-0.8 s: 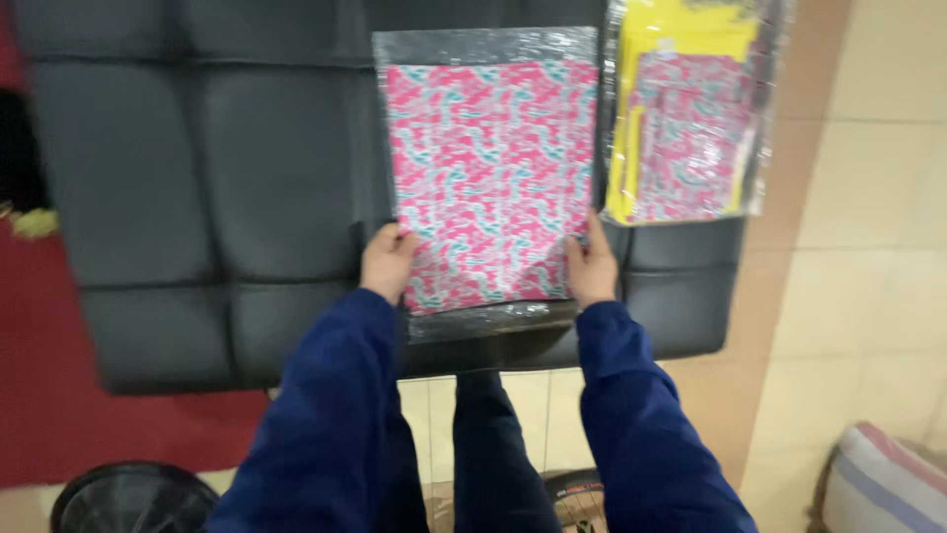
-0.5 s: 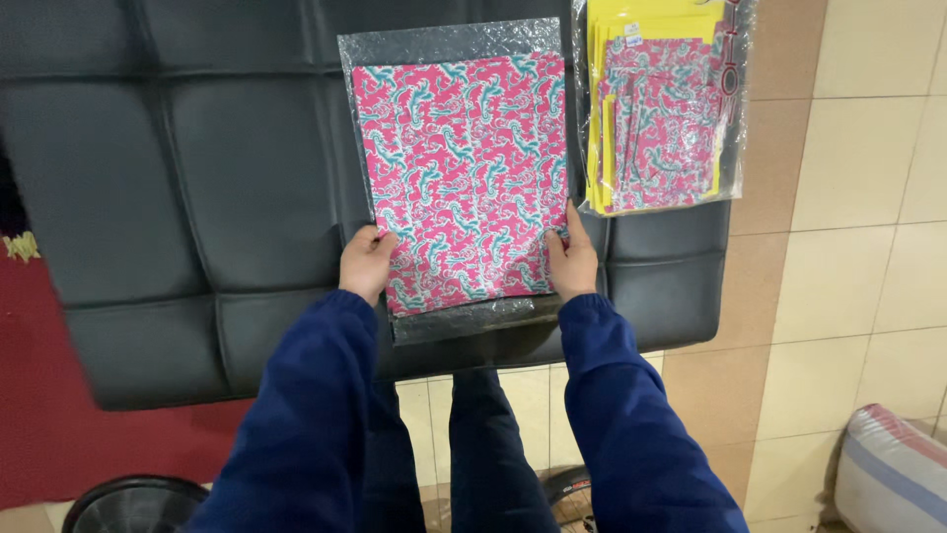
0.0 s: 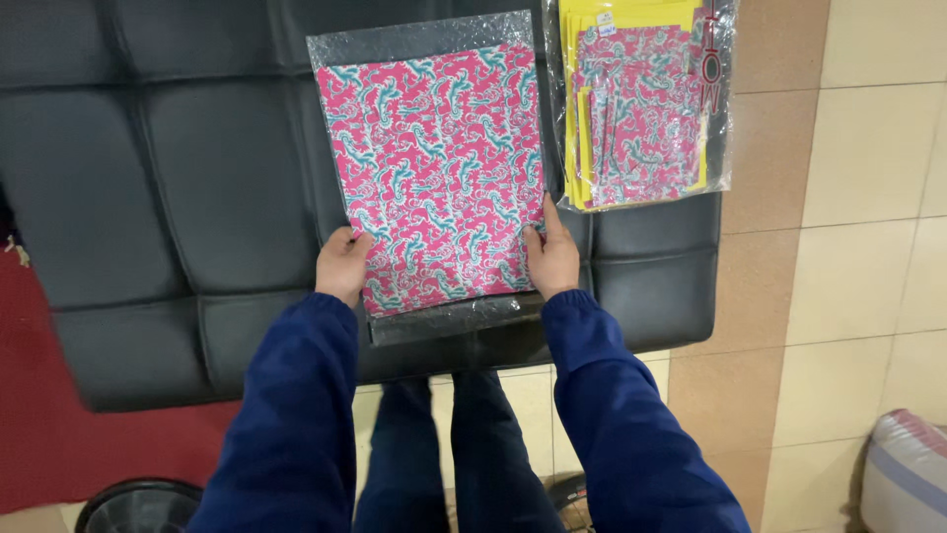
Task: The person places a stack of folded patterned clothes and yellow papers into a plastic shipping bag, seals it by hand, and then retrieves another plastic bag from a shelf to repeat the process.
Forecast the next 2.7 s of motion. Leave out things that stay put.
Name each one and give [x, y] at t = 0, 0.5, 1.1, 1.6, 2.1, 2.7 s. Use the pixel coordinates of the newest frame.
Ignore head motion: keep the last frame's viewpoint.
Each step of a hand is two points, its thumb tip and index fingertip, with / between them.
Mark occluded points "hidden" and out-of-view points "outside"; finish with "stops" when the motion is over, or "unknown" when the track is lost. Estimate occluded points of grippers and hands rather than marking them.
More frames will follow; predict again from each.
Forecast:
pink patterned folded cloth with clear plastic bag: [436, 178] [442, 177] [379, 205] [373, 202] [368, 204] [372, 191]
left hand: [372, 233]/[369, 233] [352, 254]/[348, 250] [310, 290]/[305, 289] [318, 304]/[300, 292] [311, 292]/[276, 274] [359, 106]/[326, 62]
right hand: [526, 228]/[546, 194] [527, 231]/[545, 198] [471, 251]/[484, 218] [463, 254]/[482, 217] [462, 257]/[489, 223] [484, 303]/[489, 303]

